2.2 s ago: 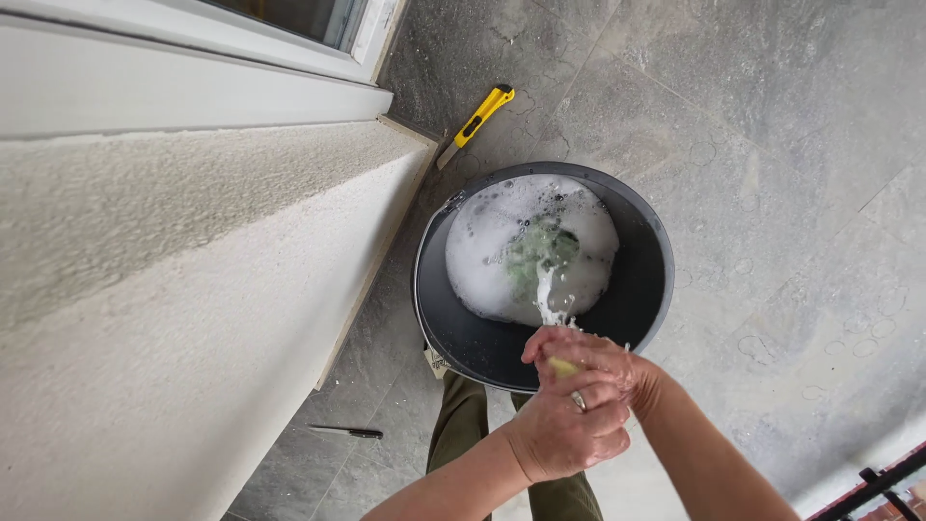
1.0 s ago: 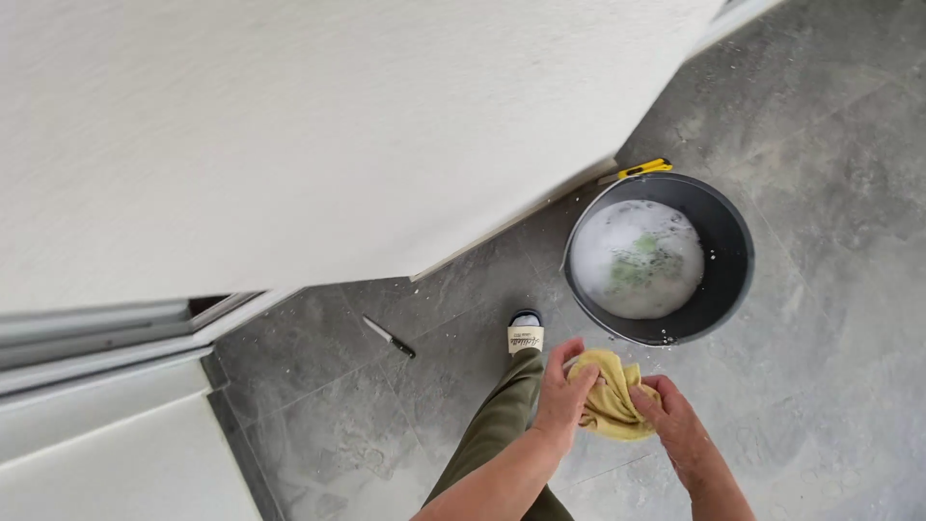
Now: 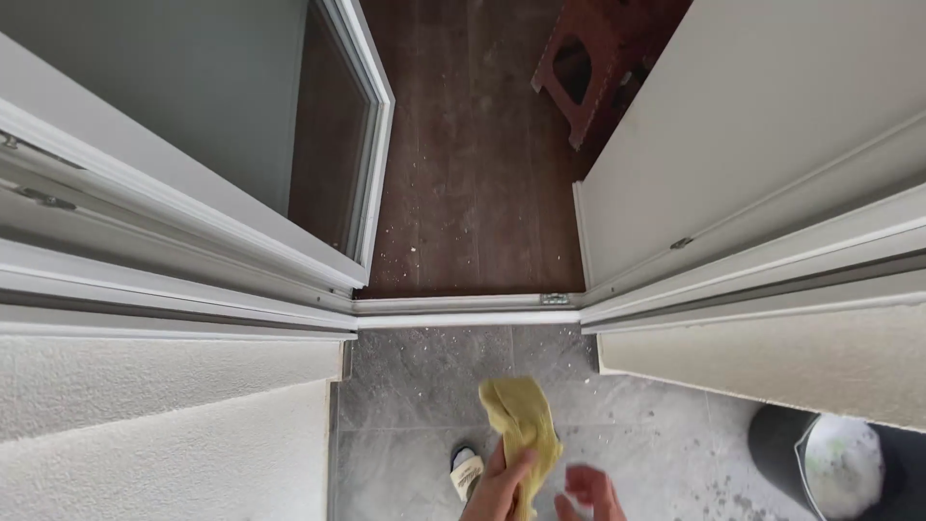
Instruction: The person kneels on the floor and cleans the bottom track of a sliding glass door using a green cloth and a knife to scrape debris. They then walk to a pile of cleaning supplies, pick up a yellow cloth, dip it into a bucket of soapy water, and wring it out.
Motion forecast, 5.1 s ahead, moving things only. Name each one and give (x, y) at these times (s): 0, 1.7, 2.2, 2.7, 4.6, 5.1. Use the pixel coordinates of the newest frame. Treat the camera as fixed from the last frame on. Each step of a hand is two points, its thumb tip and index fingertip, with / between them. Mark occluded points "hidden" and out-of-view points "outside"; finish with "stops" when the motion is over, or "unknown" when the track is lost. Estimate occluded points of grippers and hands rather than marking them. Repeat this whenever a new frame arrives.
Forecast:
yellow cloth: (522, 427) hidden outside outside hidden hidden
left hand: (532, 446)/(532, 421) outside outside outside (584, 272)/(572, 243) (621, 356)/(619, 380)

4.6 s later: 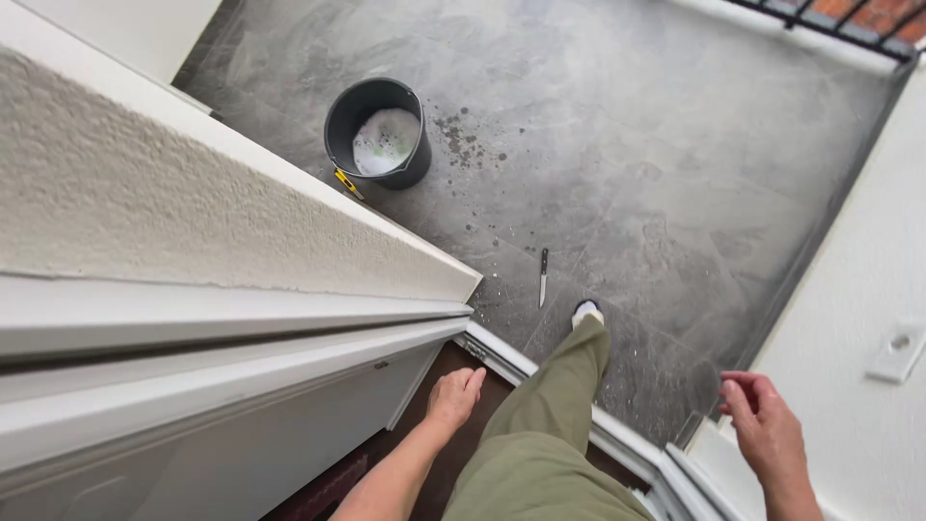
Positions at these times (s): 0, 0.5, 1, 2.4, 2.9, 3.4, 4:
left hand: (482, 371)/(474, 399) (497, 293)/(509, 278) (501, 197)/(507, 192) (393, 148)/(400, 149) (408, 171)/(396, 179) (405, 163)/(421, 167) (402, 153)/(411, 150)

